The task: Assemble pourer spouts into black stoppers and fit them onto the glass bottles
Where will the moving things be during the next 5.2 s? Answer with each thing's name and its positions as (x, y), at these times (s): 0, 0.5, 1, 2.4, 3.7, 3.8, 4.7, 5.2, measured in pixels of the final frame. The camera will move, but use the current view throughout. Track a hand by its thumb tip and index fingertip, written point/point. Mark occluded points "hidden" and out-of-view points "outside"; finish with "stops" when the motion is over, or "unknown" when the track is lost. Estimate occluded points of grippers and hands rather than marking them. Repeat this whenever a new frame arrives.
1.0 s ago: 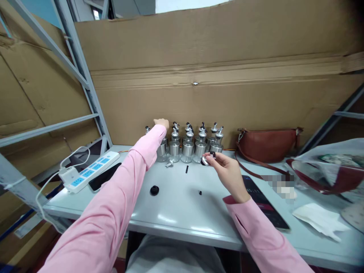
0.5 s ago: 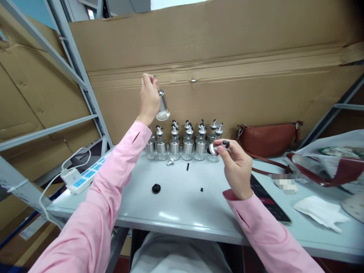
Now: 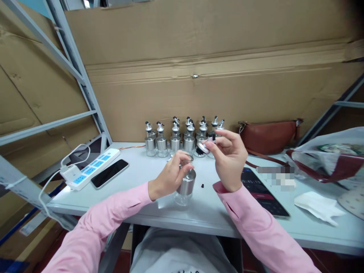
glass bottle with steel sleeve: (185, 182) (183, 187) (182, 187) (156, 148) (164, 138) stops
assembled pourer with black stopper: (206, 145) (189, 156) (187, 158) (155, 127) (162, 123) stops
metal pourer spout: (171, 159) (171, 159) (171, 159) (171, 159) (171, 160) (170, 161) (182, 167) (183, 169)
left hand: (190, 167)/(189, 163) (190, 173)/(181, 154) (189, 174)/(184, 157) (159, 132)/(155, 129) (170, 163)/(170, 162) (170, 163)/(171, 162) (184, 176)/(180, 165) (181, 179)/(185, 174)
right hand: (205, 144)/(214, 132) (191, 152)/(190, 143) (187, 152)/(183, 146) (205, 143)/(202, 137) (195, 151)/(192, 151) (194, 152)/(191, 153) (184, 170)/(179, 169) (205, 190)/(201, 187)

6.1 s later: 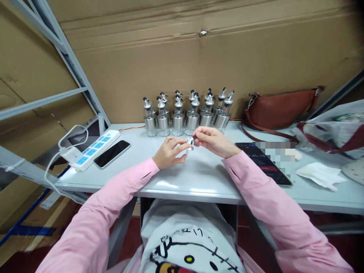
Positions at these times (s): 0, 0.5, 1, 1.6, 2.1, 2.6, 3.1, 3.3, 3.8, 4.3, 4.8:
metal pourer spout: (191, 143) (188, 142) (188, 143) (188, 143) (191, 137) (199, 129) (193, 129) (188, 135) (185, 138) (182, 137) (177, 137)
round black stopper: (160, 162) (160, 162) (160, 162) (160, 162) (160, 162) (178, 142) (181, 137) (182, 138) (181, 140) (179, 139) (179, 143)
left hand: (183, 153)/(190, 147) (182, 151)/(186, 144) (182, 153)/(187, 146) (181, 153)/(187, 145) (171, 141)/(171, 136) (178, 147)/(176, 142) (183, 143)/(178, 139) (183, 145)/(178, 141) (183, 146)/(178, 143) (183, 145)/(176, 141) (185, 148)/(173, 142)
right hand: (196, 134)/(193, 136) (191, 134)/(188, 140) (192, 138)/(185, 139) (193, 137)/(186, 139) (190, 135)/(186, 136) (195, 128)/(192, 132) (197, 126)/(196, 127) (192, 131)/(190, 132) (190, 134)/(188, 135) (186, 136)/(185, 129) (182, 147)/(179, 138)

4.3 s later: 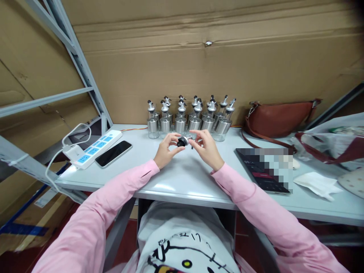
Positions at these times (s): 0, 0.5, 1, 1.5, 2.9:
left hand: (185, 148)/(178, 143) (187, 151)/(175, 145) (188, 155)/(179, 141) (182, 151)/(181, 143) (180, 154)/(180, 149)
right hand: (188, 140)/(188, 132) (184, 150)/(181, 141) (186, 150)/(183, 142) (188, 151)/(183, 140) (188, 153)/(185, 146)

